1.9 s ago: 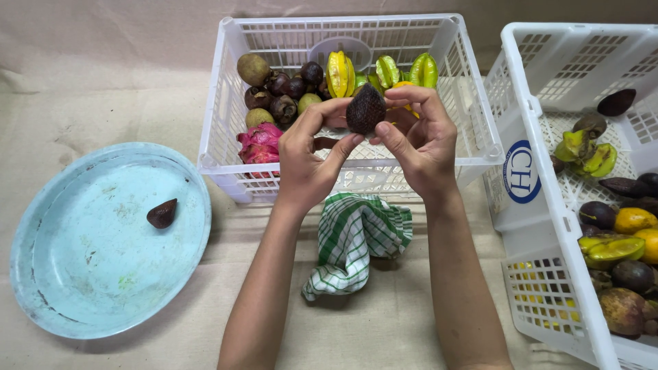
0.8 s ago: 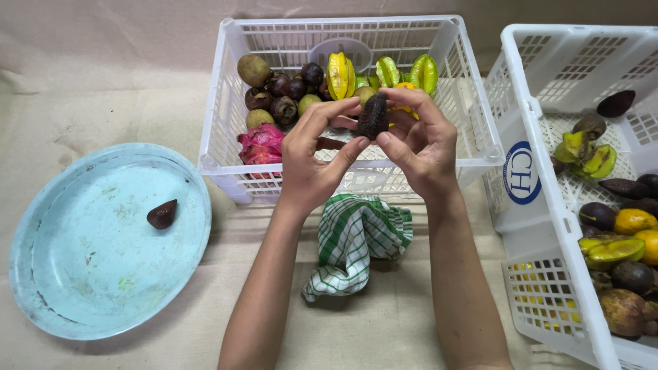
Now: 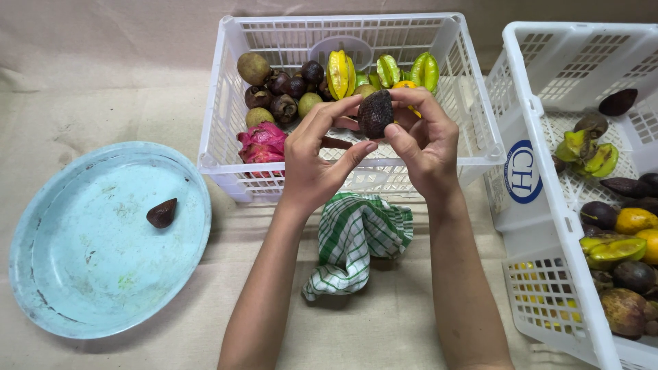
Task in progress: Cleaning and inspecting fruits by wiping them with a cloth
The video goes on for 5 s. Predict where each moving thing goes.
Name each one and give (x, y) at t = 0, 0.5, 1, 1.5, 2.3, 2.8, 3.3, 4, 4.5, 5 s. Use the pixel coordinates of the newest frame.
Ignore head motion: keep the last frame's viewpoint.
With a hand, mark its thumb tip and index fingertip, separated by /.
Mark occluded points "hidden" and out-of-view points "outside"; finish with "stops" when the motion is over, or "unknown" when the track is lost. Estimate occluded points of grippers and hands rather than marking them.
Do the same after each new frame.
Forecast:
dark brown snake fruit: (375, 114) (372, 119) (368, 125) (368, 124) (368, 122) (348, 107) stops
green and white checked cloth: (356, 242) (356, 242) (356, 242) (356, 242) (356, 242) (356, 242) (361, 228) (362, 232) (358, 229) (386, 204)
left hand: (377, 139)/(358, 94) (373, 137)/(356, 97) (368, 135)/(356, 111) (368, 132)/(355, 113) (372, 136)/(359, 104) (351, 124)/(332, 96) (348, 124)/(332, 101) (349, 124)/(333, 100) stops
right hand: (391, 123)/(389, 93) (393, 123)/(386, 98) (380, 136)/(378, 113) (383, 131)/(379, 107) (393, 119)/(385, 102) (340, 288)/(326, 231) (350, 268)/(328, 253) (324, 285)/(321, 282) (329, 287)/(318, 285) (426, 152)/(433, 137)

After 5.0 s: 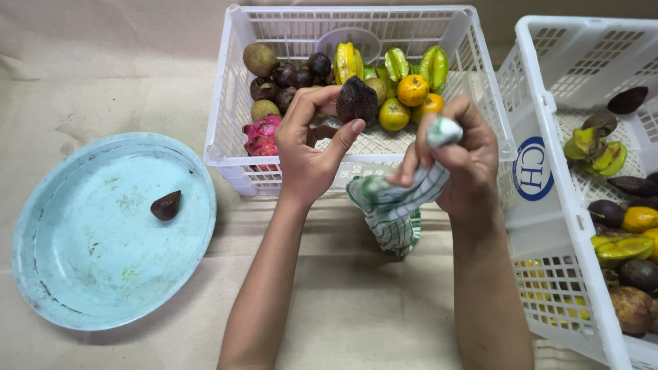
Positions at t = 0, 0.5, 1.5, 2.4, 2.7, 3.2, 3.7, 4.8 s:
dark brown snake fruit: (357, 101) (374, 114) (373, 119) (373, 118) (373, 114) (380, 118) (371, 113) (364, 112)
left hand: (357, 117)/(341, 88) (378, 133)/(363, 100) (384, 145)/(369, 98) (379, 138)/(366, 94) (379, 137)/(367, 93) (384, 143)/(373, 95) (376, 139)/(364, 88) (375, 135)/(357, 96)
right hand: (436, 148)/(444, 132) (456, 104)/(437, 98) (385, 118)/(388, 109) (407, 119)/(410, 107) (384, 123)/(373, 119) (426, 100)/(423, 93) (388, 122)/(378, 120) (386, 119)/(398, 107)

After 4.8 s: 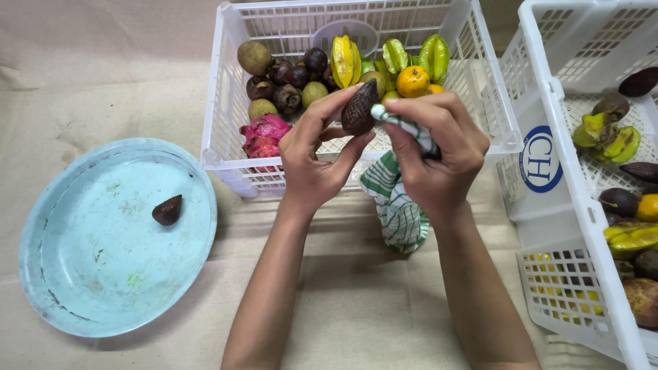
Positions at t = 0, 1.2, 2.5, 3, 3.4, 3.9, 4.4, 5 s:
dark brown snake fruit: (360, 109) (360, 109) (367, 112) (367, 117) (377, 122) (364, 117) stops
left hand: (373, 132)/(351, 93) (371, 132)/(352, 91) (377, 135)/(357, 91) (373, 136)/(364, 101) (382, 145)/(370, 104) (377, 143)/(356, 99) (375, 138)/(349, 89) (373, 141)/(361, 98)
right hand: (383, 116)/(394, 103) (395, 127)/(387, 107) (404, 108)/(401, 97) (372, 119)/(373, 117) (407, 97)/(411, 90) (383, 112)/(385, 106) (406, 105)/(412, 100) (381, 112)/(381, 103)

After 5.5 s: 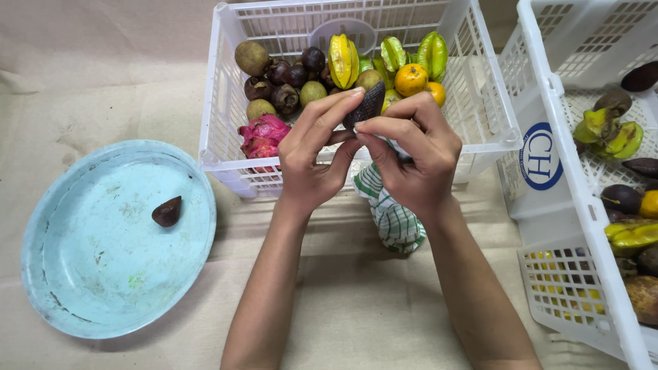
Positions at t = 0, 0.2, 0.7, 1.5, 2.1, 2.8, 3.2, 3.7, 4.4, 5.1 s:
dark brown snake fruit: (365, 108) (366, 113) (374, 124) (370, 116) (362, 115) (365, 115) (372, 119) (368, 119) (375, 124) (364, 118)
green and white checked cloth: (393, 209) (390, 208) (395, 198) (396, 196) (393, 201) (393, 199) (396, 189) (393, 201) (396, 186) (389, 193)
left hand: (360, 130)/(359, 99) (363, 131)/(362, 103) (371, 140)/(377, 115) (368, 136)/(367, 104) (365, 130)/(361, 98) (369, 135)/(365, 105) (371, 138)/(372, 109) (369, 137)/(369, 109) (374, 143)/(375, 115) (377, 144)/(367, 100)
right hand: (363, 128)/(362, 124) (367, 121)/(369, 117) (398, 96)/(404, 93) (424, 107)/(401, 92) (377, 112)/(375, 108) (375, 117)/(373, 117) (404, 96)/(410, 97) (376, 119)/(375, 118) (421, 88)/(428, 88) (381, 119)/(386, 112)

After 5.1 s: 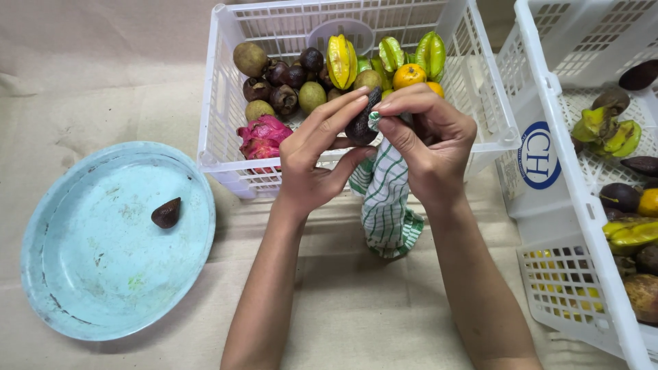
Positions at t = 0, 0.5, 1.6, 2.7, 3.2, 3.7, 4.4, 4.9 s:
dark brown snake fruit: (363, 118) (358, 115) (359, 122) (359, 126) (364, 126) (360, 124) (346, 124) (364, 125)
green and white checked cloth: (388, 193) (386, 193) (390, 201) (383, 198) (382, 196) (379, 205) (382, 195) (380, 194)
left hand: (375, 144)/(365, 101) (370, 144)/(357, 100) (375, 145)/(351, 102) (378, 157)/(360, 101) (380, 146)/(357, 106) (374, 140)/(356, 106) (362, 142)/(336, 104) (374, 148)/(355, 110)
right hand: (379, 119)/(385, 112) (382, 119)/(389, 116) (372, 118)/(371, 114) (377, 121)/(380, 114) (396, 115)/(400, 109) (364, 123)/(364, 120) (385, 109)/(388, 110) (390, 110)/(392, 106)

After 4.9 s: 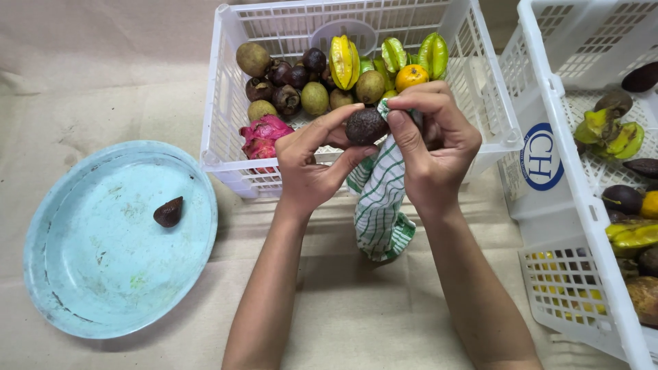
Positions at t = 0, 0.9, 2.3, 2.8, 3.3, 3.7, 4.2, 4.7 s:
dark brown snake fruit: (366, 125) (360, 119) (353, 115) (354, 118) (353, 117) (341, 114) (361, 112) (351, 112)
green and white checked cloth: (381, 193) (383, 187) (375, 194) (370, 205) (381, 192) (375, 202) (373, 195) (377, 188)
left hand: (376, 148)/(358, 110) (365, 135)/(352, 102) (367, 130)/(335, 88) (366, 129)/(345, 97) (363, 131)/(338, 92) (352, 125)/(328, 87) (366, 137)/(344, 93) (359, 136)/(332, 86)
right hand: (392, 110)/(394, 107) (423, 97)/(425, 94) (384, 119)/(392, 99) (365, 122)/(363, 121) (398, 100)/(398, 93) (368, 113)/(370, 109) (386, 109)/(389, 97) (404, 112)/(409, 97)

